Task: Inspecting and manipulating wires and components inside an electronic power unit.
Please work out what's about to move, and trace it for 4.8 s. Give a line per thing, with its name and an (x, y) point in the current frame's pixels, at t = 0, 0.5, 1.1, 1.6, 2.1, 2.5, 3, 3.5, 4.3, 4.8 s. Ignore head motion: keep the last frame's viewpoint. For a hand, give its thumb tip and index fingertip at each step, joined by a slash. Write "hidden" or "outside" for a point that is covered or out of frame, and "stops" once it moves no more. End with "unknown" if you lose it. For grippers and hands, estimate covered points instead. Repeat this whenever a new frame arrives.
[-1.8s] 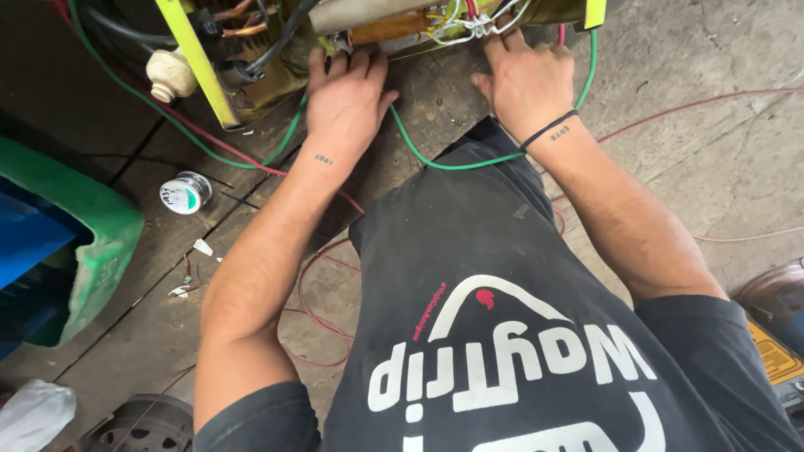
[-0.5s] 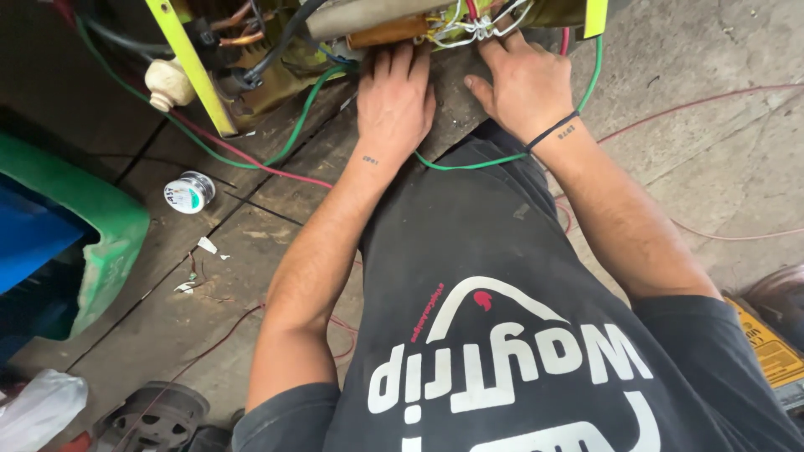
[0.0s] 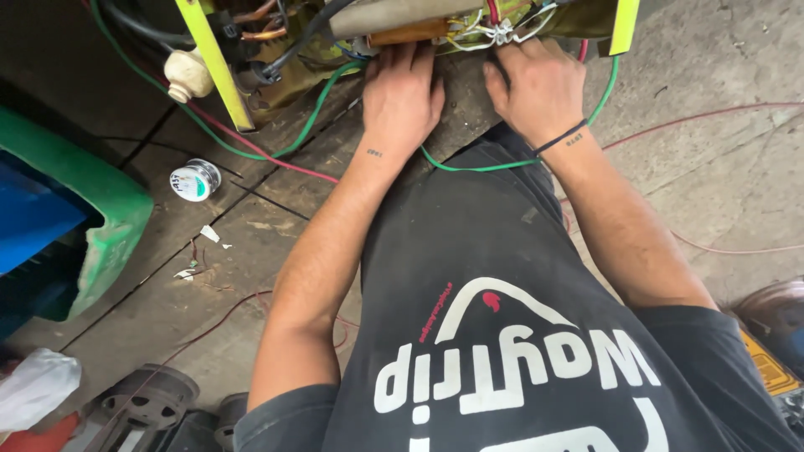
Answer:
thin wire with black sleeve: hidden hidden (444, 52) (446, 50) (454, 49) (471, 54) (492, 61) (514, 68) (478, 95) (490, 101)
left hand: (439, 82)/(430, 43) (430, 63)/(422, 49) (421, 73)/(421, 55) (416, 84)/(419, 48) (428, 94)/(430, 72) (514, 93)/(520, 22) (518, 68)/(504, 51) (489, 107)/(509, 70) (472, 115)/(469, 110) (485, 113)/(483, 103)
right hand: (487, 68)/(505, 61) (486, 77)/(504, 58) (453, 86)/(469, 67) (457, 85)/(472, 57) (475, 80)/(480, 55) (505, 71)/(538, 22) (515, 49)/(517, 55) (509, 81)/(504, 98) (496, 90)/(484, 76) (506, 86)/(497, 81)

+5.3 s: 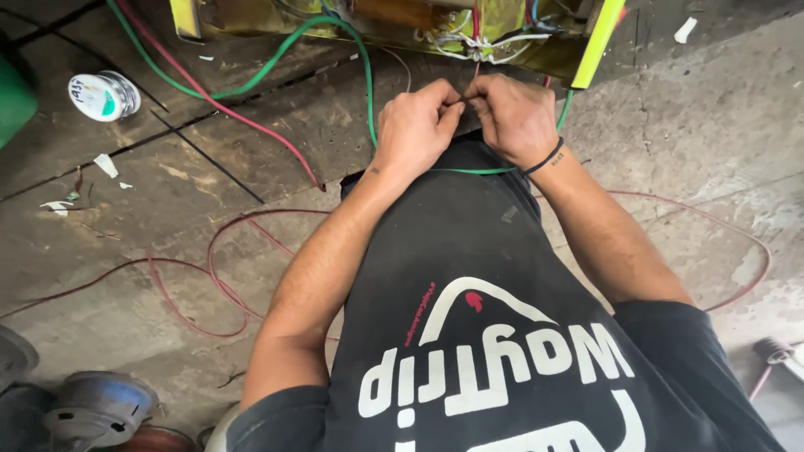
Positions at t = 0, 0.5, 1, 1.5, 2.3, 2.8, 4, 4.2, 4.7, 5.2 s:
thin wire with black sleeve: (462, 98) (461, 91) (476, 89) (482, 88) (488, 88) (497, 67) hidden hidden hidden hidden
left hand: (458, 107)/(452, 110) (454, 107)/(442, 115) (464, 109)/(447, 117) (466, 108)/(458, 110) (415, 89)/(435, 70) (392, 53)/(406, 44) (388, 78)/(399, 36) (392, 70)/(401, 32) (420, 87)/(435, 39) (425, 81)/(433, 47)
right hand: (478, 99)/(473, 91) (470, 92)/(456, 76) (475, 88)/(497, 91) (491, 80)/(500, 97) (503, 96)/(510, 86) (503, 77)/(506, 92) (492, 95)/(506, 65) (482, 97)/(512, 52) (476, 99)/(497, 71) (467, 97)/(494, 75)

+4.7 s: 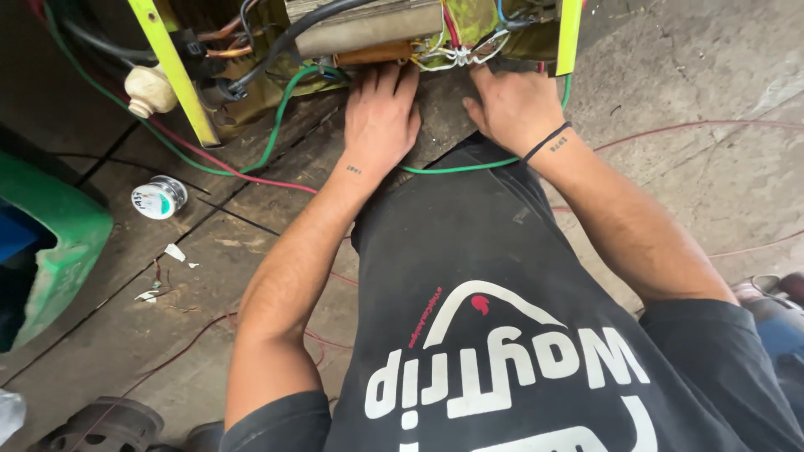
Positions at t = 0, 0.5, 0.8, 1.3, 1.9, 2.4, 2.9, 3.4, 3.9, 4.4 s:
left hand: (414, 110)/(414, 64) (416, 103)/(414, 71) (428, 115)/(423, 68) (433, 116)/(428, 64) (423, 116)/(411, 65) (417, 114)/(414, 81) (460, 93)/(440, 56) (475, 64)/(467, 66) (470, 65)/(459, 57) (505, 46)/outside
right hand: (469, 102)/(482, 71) (460, 103)/(481, 74) (455, 108)/(474, 83) (457, 112)/(467, 94) (461, 105)/(473, 83) (497, 130)/(491, 117) outside outside outside outside

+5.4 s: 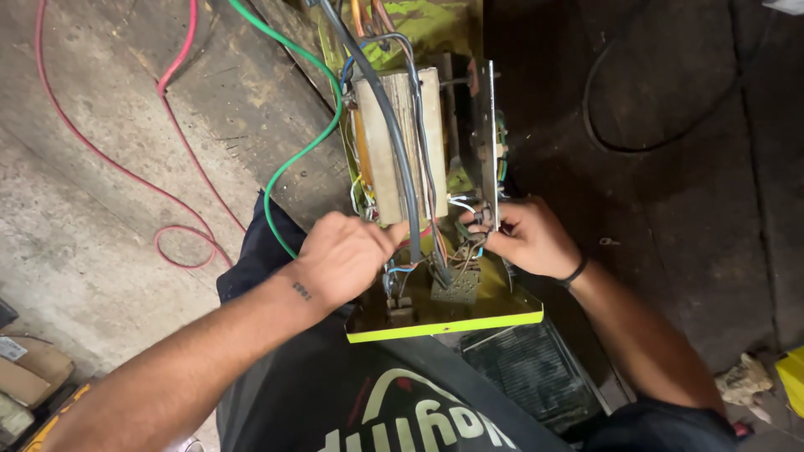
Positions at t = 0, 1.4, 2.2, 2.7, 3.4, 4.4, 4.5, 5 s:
left hand: (354, 231)/(387, 209) (361, 242)/(375, 228) (368, 224)/(378, 223) (370, 223)/(374, 230) (369, 223)/(377, 230) (374, 223)/(371, 234) (372, 226)/(372, 227) (381, 227)/(379, 229)
right hand: (471, 234)/(467, 221) (463, 216)/(454, 205) (447, 212)/(454, 211) (462, 205)/(461, 206) (463, 213)/(464, 206) (454, 218)/(471, 229) (482, 165)/(511, 178) (468, 221)/(475, 226)

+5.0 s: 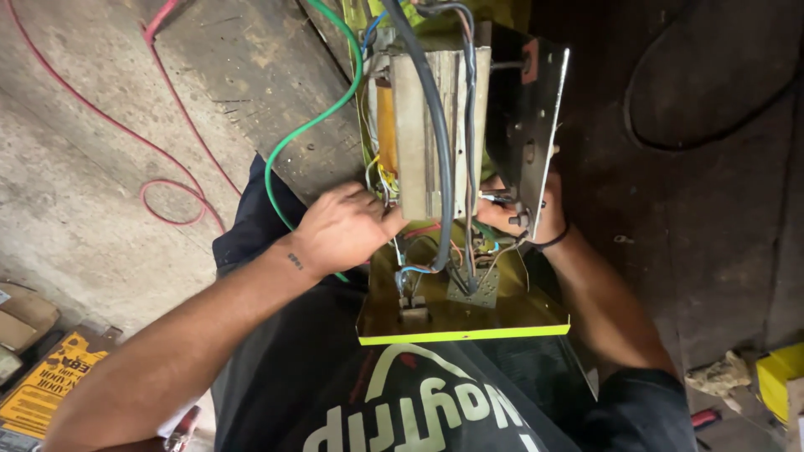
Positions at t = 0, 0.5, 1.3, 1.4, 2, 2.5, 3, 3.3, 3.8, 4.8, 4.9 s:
left hand: (394, 213)/(391, 214) (385, 204)/(384, 229) (391, 221)/(378, 224) (390, 215)/(383, 222) (387, 211)/(384, 223) (387, 208)/(386, 223) (376, 214)/(391, 209) (378, 211)/(391, 208) (382, 207)/(389, 210) (328, 239)/(345, 205) (310, 234)/(323, 206)
right hand: (488, 212)/(494, 217) (479, 197)/(485, 193) (488, 193)/(500, 202) (488, 191)/(496, 201) (474, 196)/(484, 198) (487, 170)/(490, 179) (488, 175)/(482, 177) (486, 158)/(478, 156) (563, 188)/(560, 180) (517, 212)/(514, 215) (524, 220)/(519, 220)

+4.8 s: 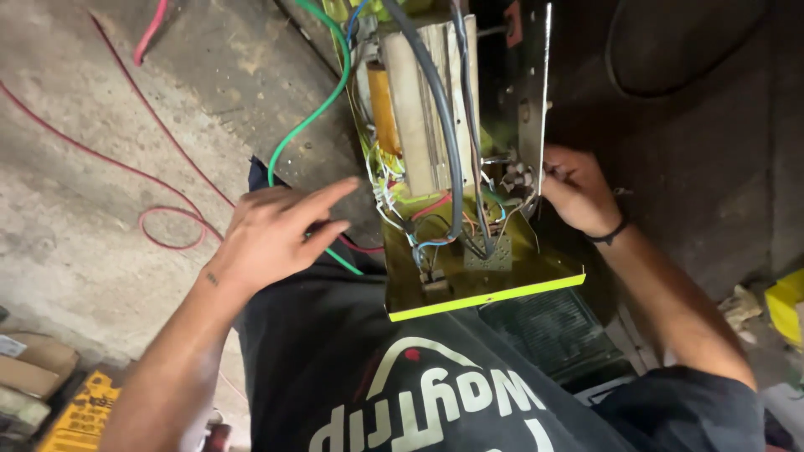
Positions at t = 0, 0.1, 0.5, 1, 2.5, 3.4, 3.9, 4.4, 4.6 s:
left hand: (343, 222)/(355, 185) (324, 221)/(334, 191) (310, 219)/(319, 200) (302, 216)/(308, 197) (278, 237)/(286, 213) (371, 228)/(399, 166) (359, 215)/(399, 166) (374, 184)/(380, 176) (376, 207)/(373, 200)
right hand: (520, 172)/(517, 176) (528, 179)/(523, 180) (503, 175)/(497, 187) (493, 186)/(493, 195) (519, 190)/(513, 177) (492, 146)/(502, 132) (482, 146)/(499, 144) (473, 141)/(509, 161) (502, 141)/(499, 156)

